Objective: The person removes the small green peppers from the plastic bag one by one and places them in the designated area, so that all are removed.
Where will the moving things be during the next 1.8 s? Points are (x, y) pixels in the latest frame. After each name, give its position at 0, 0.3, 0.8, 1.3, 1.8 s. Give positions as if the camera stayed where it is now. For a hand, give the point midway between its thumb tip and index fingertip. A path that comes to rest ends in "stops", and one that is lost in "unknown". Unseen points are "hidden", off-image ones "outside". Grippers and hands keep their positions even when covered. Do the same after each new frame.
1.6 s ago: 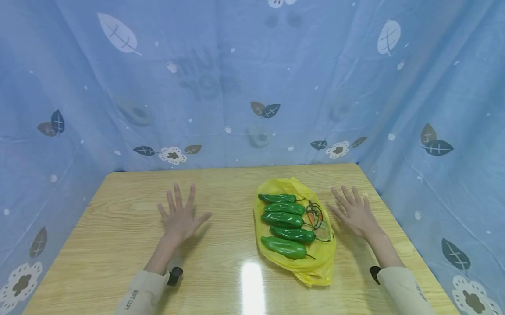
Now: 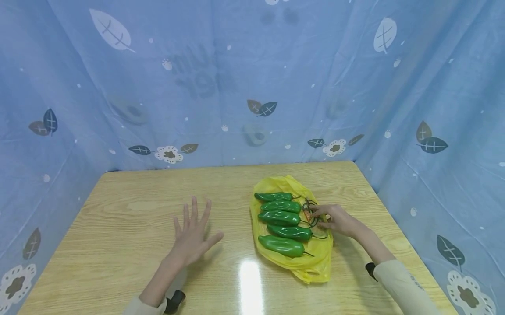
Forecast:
left hand: (217, 218) (227, 225) (232, 249) (266, 237) (283, 250)
right hand: (315, 223) (319, 232) (321, 235) (323, 239) (323, 240)

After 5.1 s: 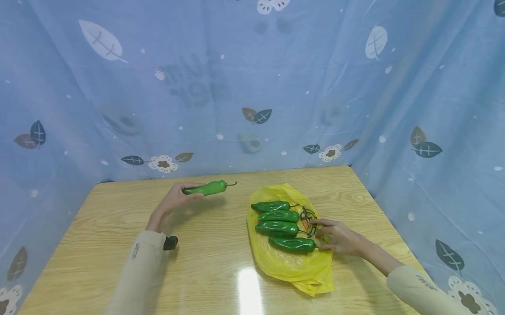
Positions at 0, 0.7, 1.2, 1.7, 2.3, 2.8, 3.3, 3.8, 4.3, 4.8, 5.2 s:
left hand: (205, 191) (202, 190) (202, 192) (200, 184) (211, 194) (220, 206) (230, 226) (238, 246) (252, 268) (273, 281) (290, 279)

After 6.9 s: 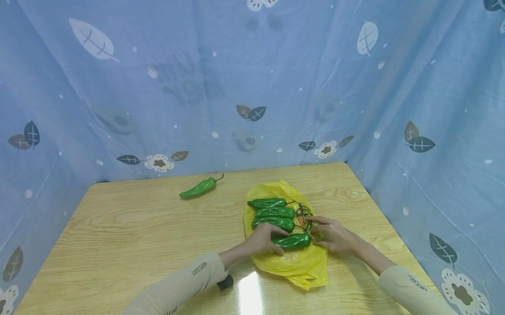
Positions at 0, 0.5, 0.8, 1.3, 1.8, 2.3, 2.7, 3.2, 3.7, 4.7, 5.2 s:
dark green pepper: (290, 241) (290, 240) (288, 235) (282, 236) (279, 251) (275, 277) (264, 292) (247, 281) (231, 254) (208, 202) (205, 204)
left hand: (289, 246) (288, 244) (285, 239) (280, 241) (276, 257) (270, 284) (260, 299) (243, 286) (226, 260) (203, 207) (201, 208)

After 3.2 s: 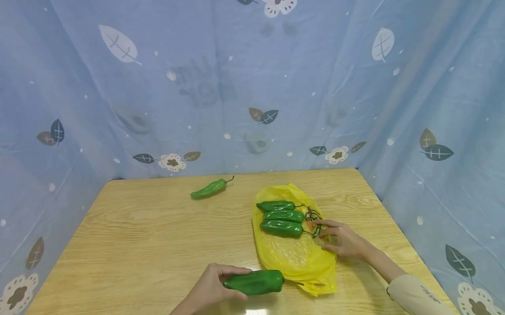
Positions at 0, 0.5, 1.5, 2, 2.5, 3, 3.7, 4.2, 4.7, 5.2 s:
dark green pepper: (255, 282) (240, 254) (218, 202) (215, 204) (216, 204) (214, 202) stops
left hand: (251, 287) (235, 260) (213, 207) (211, 208) (212, 207) (211, 204) (207, 204) (201, 204) (191, 206) (185, 210)

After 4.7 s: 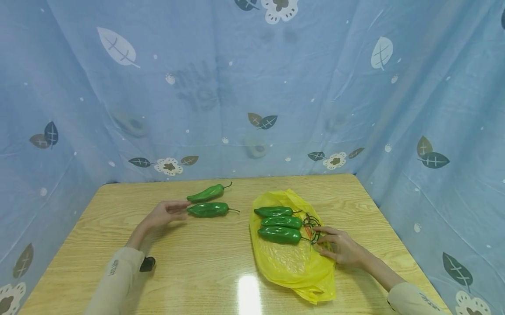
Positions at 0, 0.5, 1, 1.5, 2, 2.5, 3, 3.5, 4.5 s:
left hand: (188, 211) (182, 215) (182, 223) (190, 228) (204, 235) (225, 248) (249, 264) (270, 281) (285, 253)

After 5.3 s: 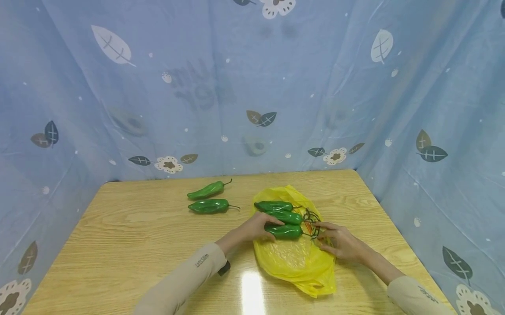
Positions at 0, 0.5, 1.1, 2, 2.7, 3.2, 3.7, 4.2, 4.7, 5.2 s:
dark green pepper: (282, 231) (286, 232) (285, 220) (283, 236) (280, 254) (277, 279) (263, 307) (238, 299) (225, 268) (213, 237)
left hand: (282, 234) (285, 237) (284, 228) (280, 242) (277, 262) (275, 287) (259, 309) (235, 304) (221, 275) (210, 243)

